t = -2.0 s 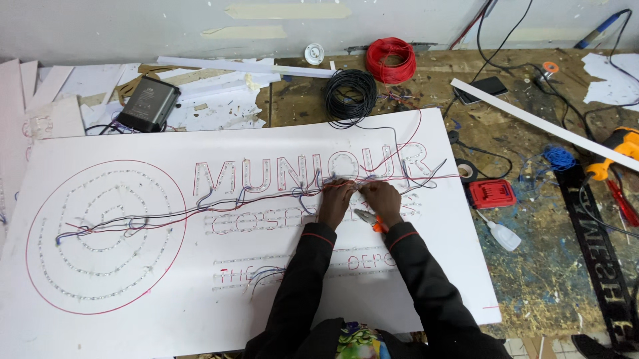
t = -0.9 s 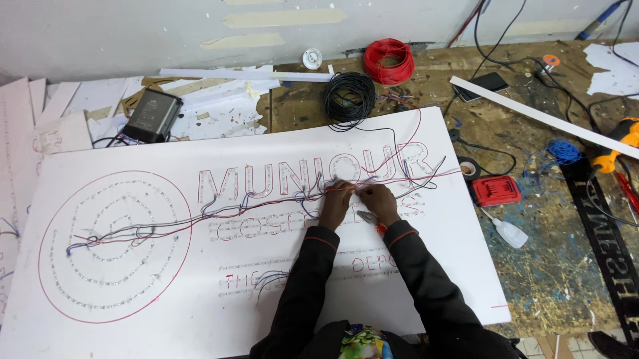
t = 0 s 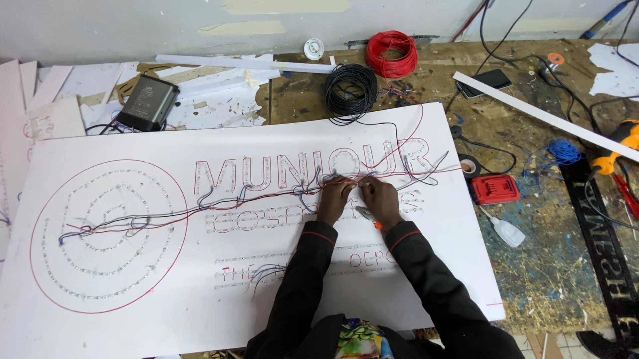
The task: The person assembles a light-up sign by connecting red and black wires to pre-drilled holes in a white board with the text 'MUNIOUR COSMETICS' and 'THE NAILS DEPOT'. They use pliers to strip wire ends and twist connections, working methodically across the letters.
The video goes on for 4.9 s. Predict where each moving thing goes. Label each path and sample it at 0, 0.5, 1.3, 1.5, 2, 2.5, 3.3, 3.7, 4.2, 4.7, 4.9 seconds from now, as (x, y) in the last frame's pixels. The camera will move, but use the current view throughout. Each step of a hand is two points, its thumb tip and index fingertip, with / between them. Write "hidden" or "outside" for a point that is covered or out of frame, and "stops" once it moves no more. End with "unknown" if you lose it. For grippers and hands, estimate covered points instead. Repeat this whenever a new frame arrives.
left hand: (363, 181)/(366, 181) (361, 181)/(364, 180) (361, 182)/(364, 182) (362, 182)/(364, 181) (362, 183)/(364, 180) (364, 186)/(365, 182) (364, 184)/(364, 182) (360, 201)/(360, 178) (357, 184)/(357, 178) (353, 178)/(360, 176) (356, 177)/(362, 176)
right hand: (361, 184)/(359, 184) (359, 186)/(362, 187) (359, 190)/(357, 181) (357, 189)/(353, 186) (355, 197)/(357, 186) (359, 185)/(360, 186) (360, 188)/(356, 187) (353, 186)/(357, 187) (349, 183)/(360, 186) (353, 180)/(360, 187) (356, 183)/(359, 189)

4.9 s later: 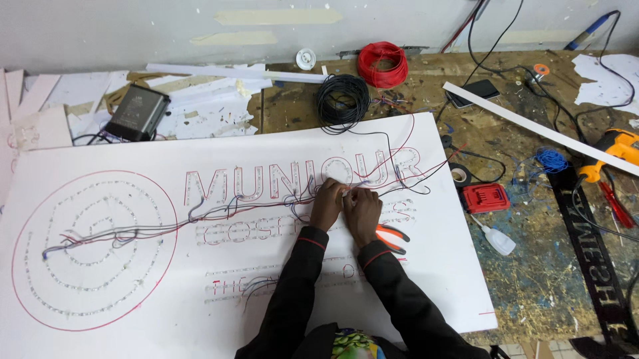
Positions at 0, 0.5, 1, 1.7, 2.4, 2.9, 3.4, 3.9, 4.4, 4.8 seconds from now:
left hand: (348, 187)/(353, 186) (348, 192)/(353, 192) (358, 194)/(354, 189) (352, 190)/(353, 188) (353, 196)/(357, 189) stops
right hand: (347, 193)/(351, 199) (351, 199)/(353, 200) (348, 188)/(352, 192) (353, 187)/(355, 193) (358, 197)/(351, 193) (351, 190)/(348, 188) (354, 186)/(353, 190) (359, 187)/(361, 186) (349, 198)/(353, 198) (345, 199)/(349, 192)

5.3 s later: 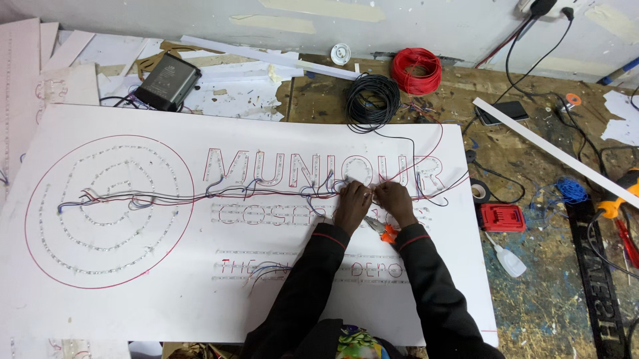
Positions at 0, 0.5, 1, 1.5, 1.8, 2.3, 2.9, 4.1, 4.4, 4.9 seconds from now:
right hand: (370, 185)/(373, 193) (383, 191)/(383, 192) (370, 196)/(372, 197) (371, 191)/(371, 189) (372, 188)/(373, 192) (385, 198)/(388, 198) (369, 195)/(373, 200) (376, 189)/(373, 191) (375, 200)/(371, 196) (372, 195)/(369, 194)

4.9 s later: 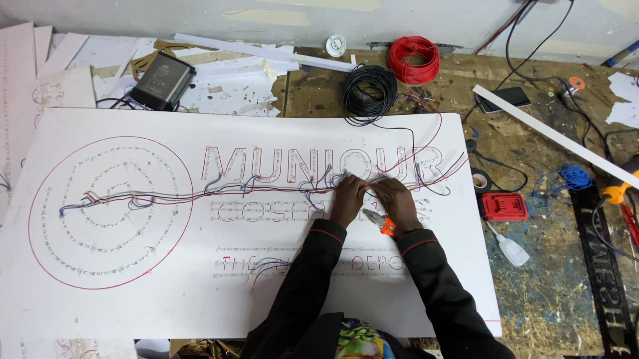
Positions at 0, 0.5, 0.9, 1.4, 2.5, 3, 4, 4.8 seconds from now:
orange-handled pliers: (386, 225) (386, 225) (386, 225) (386, 225) (386, 225) (386, 225) (386, 225) (491, 205)
bundle of red and black sign wires: (279, 188) (280, 189) (278, 188) (282, 188) (284, 188) (296, 188) (313, 179) (302, 183)
left hand: (374, 183)/(374, 185) (376, 185)/(376, 184) (376, 184)/(375, 182) (372, 186)/(374, 184) (338, 209)/(347, 202) (425, 191)/(423, 184) (431, 194)/(428, 175) (416, 197)/(432, 179)
right hand: (370, 188)/(367, 188) (374, 185)/(372, 187) (372, 187)/(373, 184) (371, 185)/(369, 196) (405, 222)/(410, 220) (419, 180)/(425, 172) (425, 76)/(428, 79) (396, 242)/(404, 236)

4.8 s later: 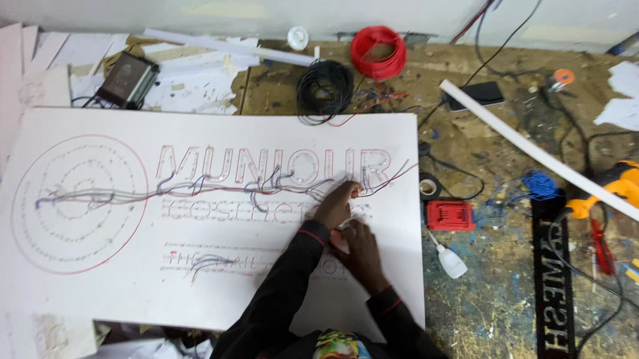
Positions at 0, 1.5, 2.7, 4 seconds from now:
orange-handled pliers: (339, 235) (380, 222) (391, 234) (370, 202)
bundle of red and black sign wires: (232, 187) (218, 191) (218, 188) (212, 192)
left hand: (353, 202)/(369, 185) (359, 193)/(369, 180) (357, 185)/(367, 178) (353, 181)/(361, 179)
right hand: (331, 245)/(341, 240) (368, 229)/(375, 226) (370, 238)/(375, 237) (357, 204)/(362, 212)

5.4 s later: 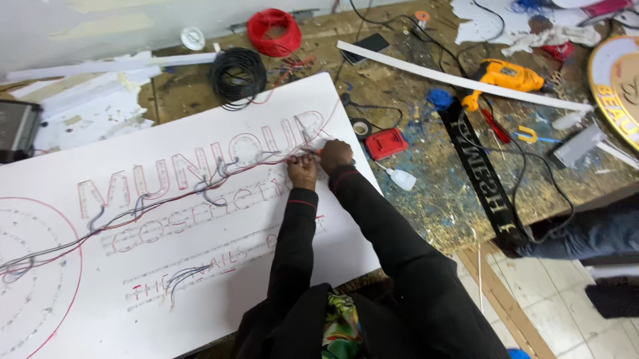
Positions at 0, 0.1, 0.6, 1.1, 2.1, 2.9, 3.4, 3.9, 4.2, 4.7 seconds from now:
orange-handled pliers: (321, 154) (320, 155) (339, 167) (336, 170) (326, 168) (321, 158) (318, 154) (318, 156) (316, 155) (317, 149)
left hand: (283, 150)/(290, 158) (281, 153)/(290, 160) (282, 158)/(293, 160) (302, 164)/(319, 172) (295, 159)/(296, 155) (269, 157)/(280, 142) (277, 157)/(283, 154) (278, 154)/(283, 149) (276, 157)/(284, 146) (278, 151)/(287, 134)
right hand: (325, 156)/(330, 158) (324, 155)/(329, 158) (331, 177)/(346, 173) (328, 184)/(340, 187) (321, 181)/(328, 186) (323, 170)/(332, 163) (320, 160)/(328, 160) (322, 165)/(330, 162) (320, 162)/(329, 162) (323, 152)/(328, 154)

